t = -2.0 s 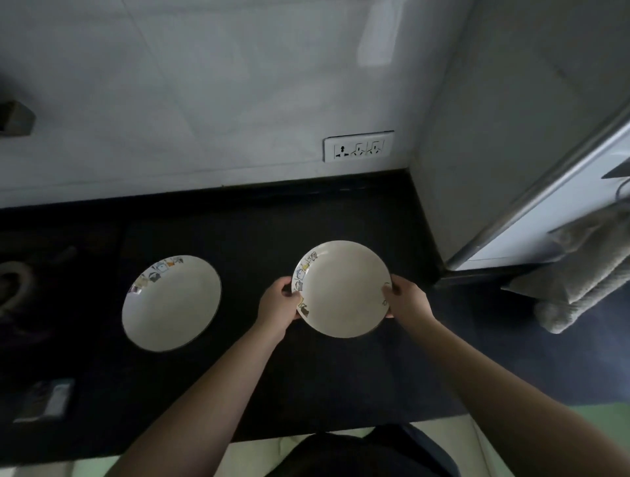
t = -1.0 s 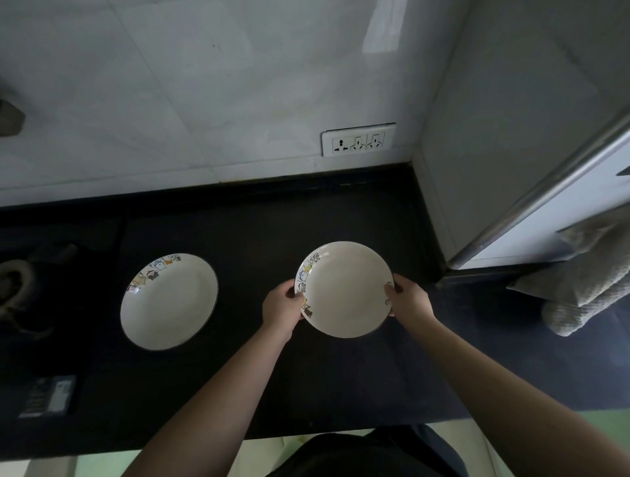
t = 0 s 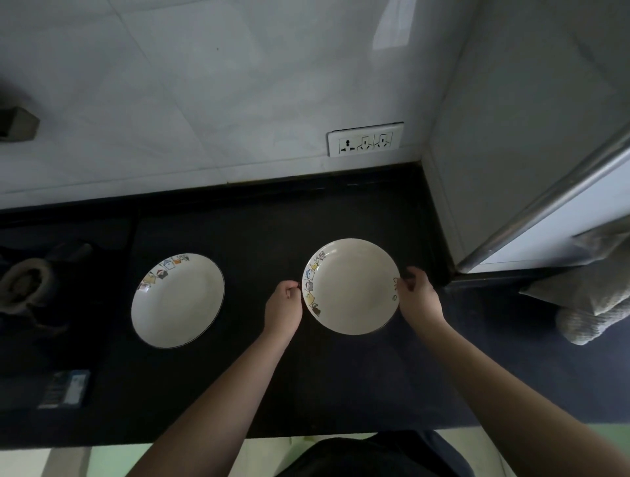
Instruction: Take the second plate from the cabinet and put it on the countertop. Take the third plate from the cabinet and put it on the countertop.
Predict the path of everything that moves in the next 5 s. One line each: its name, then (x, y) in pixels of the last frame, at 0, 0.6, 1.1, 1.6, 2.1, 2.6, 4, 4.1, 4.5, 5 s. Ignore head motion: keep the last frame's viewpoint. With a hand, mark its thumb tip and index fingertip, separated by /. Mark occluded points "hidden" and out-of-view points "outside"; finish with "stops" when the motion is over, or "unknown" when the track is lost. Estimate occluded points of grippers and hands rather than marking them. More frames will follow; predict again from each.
left hand: (294, 288)/(296, 282) (278, 326)/(270, 304) (227, 433)/(215, 394) outside outside outside outside outside outside outside
right hand: (399, 277)/(409, 266) (336, 292)/(340, 269) (269, 373)/(269, 337) outside outside outside outside outside outside outside

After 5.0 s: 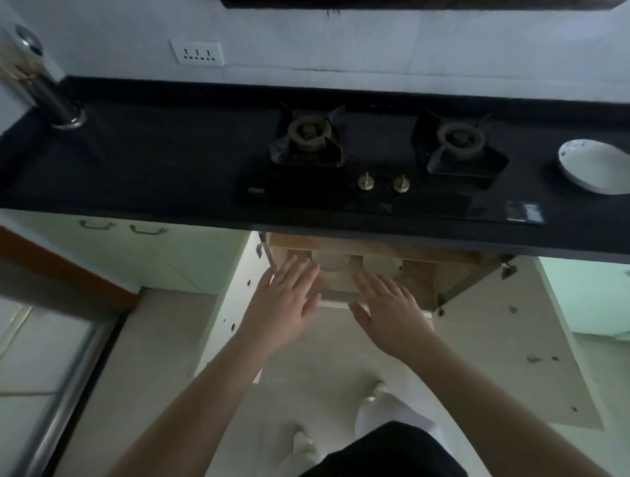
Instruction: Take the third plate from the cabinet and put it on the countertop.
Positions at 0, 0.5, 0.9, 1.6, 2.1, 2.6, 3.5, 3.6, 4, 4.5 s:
white plate with cartoon rim: (331, 259) (331, 259) (331, 259) (331, 259) (330, 257) (331, 256) (324, 264) (323, 265) (332, 280) (328, 316)
left hand: (317, 292)/(314, 264) (331, 275)/(325, 260) (328, 272)/(323, 260) (325, 270)/(319, 259) (317, 266)/(312, 260) (311, 266)/(312, 262) (306, 268)/(304, 265) (304, 268)/(302, 265) (308, 281)/(307, 281) (296, 322)/(300, 319)
right hand: (351, 299)/(355, 269) (351, 270)/(354, 253) (337, 274)/(340, 262) (335, 268)/(339, 259) (340, 262)/(346, 252) (346, 263)/(345, 265) (342, 269)/(338, 263) (340, 270)/(337, 263) (349, 284)/(345, 277) (357, 317)/(353, 306)

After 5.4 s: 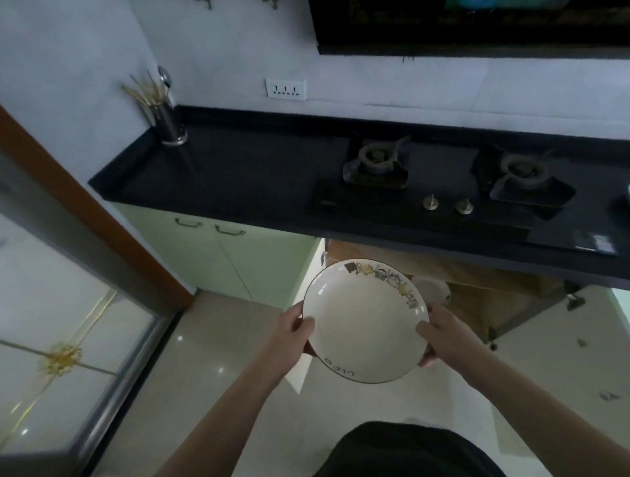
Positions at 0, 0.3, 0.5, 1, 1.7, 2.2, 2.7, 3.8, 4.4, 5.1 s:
white plate with cartoon rim: (365, 321) (360, 294) (335, 301) (243, 283) (158, 226) (167, 173) (158, 153) (193, 153) (196, 158) (187, 150)
left hand: (308, 323)/(325, 316) (302, 307)/(313, 284) (278, 315)/(285, 292) (193, 294)/(202, 283) (108, 231)/(126, 229) (126, 168)/(144, 175) (128, 154)/(138, 153) (174, 149)/(176, 145) (174, 151)/(180, 152) (180, 143)/(183, 146)
right hand: (411, 327)/(410, 313) (405, 292)/(398, 275) (378, 293)/(373, 279) (297, 260)/(280, 259) (213, 216)/(201, 220) (215, 171)/(207, 173) (194, 153)/(190, 155) (220, 162)/(218, 159) (221, 164)/(225, 166) (217, 157)/(228, 159)

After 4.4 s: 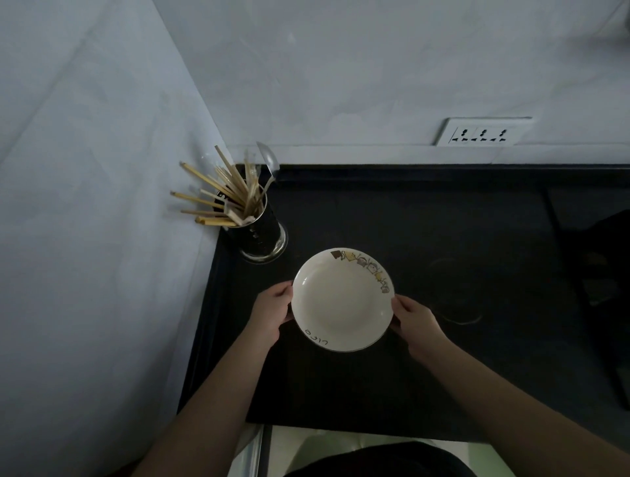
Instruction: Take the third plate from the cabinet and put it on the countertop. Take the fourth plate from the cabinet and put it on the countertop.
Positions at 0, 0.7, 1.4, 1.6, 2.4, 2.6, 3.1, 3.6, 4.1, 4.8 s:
left hand: (292, 288)/(295, 279) (340, 308)/(335, 302) outside outside outside outside outside unknown
right hand: (390, 301)/(387, 295) (439, 337)/(442, 323) outside outside unknown

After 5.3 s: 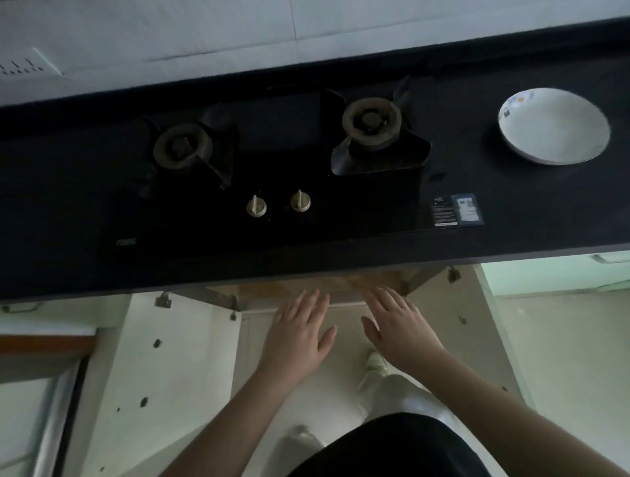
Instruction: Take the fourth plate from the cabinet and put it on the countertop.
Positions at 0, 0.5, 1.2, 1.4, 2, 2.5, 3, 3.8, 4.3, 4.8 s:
white plate with cartoon rim: (337, 261) (337, 261) (337, 261) (337, 261) (339, 261) (340, 258) (342, 263) (332, 282) (312, 327) (263, 404)
left hand: (335, 326)/(324, 293) (329, 311)/(323, 290) (332, 283)/(329, 267) (330, 278)/(325, 263) (323, 265)/(320, 257) (321, 257)/(322, 256) (324, 263)/(326, 261) (308, 288)/(311, 281) (284, 342)/(285, 330) (206, 432)/(210, 411)
right hand: (361, 316)/(364, 288) (346, 296)/(346, 278) (350, 276)/(350, 265) (352, 270)/(353, 261) (357, 261)/(357, 253) (356, 260)/(358, 250) (361, 264)/(359, 256) (355, 288)/(351, 276) (340, 319)/(339, 309) (313, 387)/(306, 373)

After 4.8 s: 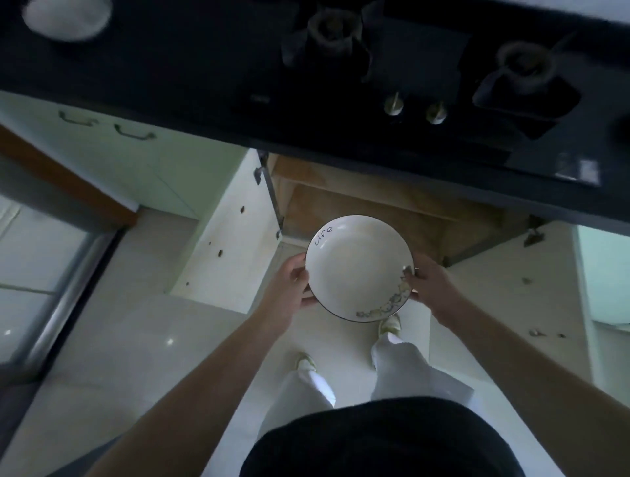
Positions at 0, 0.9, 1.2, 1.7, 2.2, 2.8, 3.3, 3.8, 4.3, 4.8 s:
white plate with cartoon rim: (359, 268) (483, 275) (579, 324) (368, 357) (36, 235) outside outside outside outside outside
left hand: (308, 270)/(315, 255) (367, 243)/(396, 215) (420, 289)/(465, 258) (200, 345)/(229, 296) outside outside outside outside outside outside
right hand: (405, 271)/(399, 260) (587, 302)/(600, 278) outside (524, 339)/(522, 329) (207, 204)/(171, 179) outside outside outside outside outside

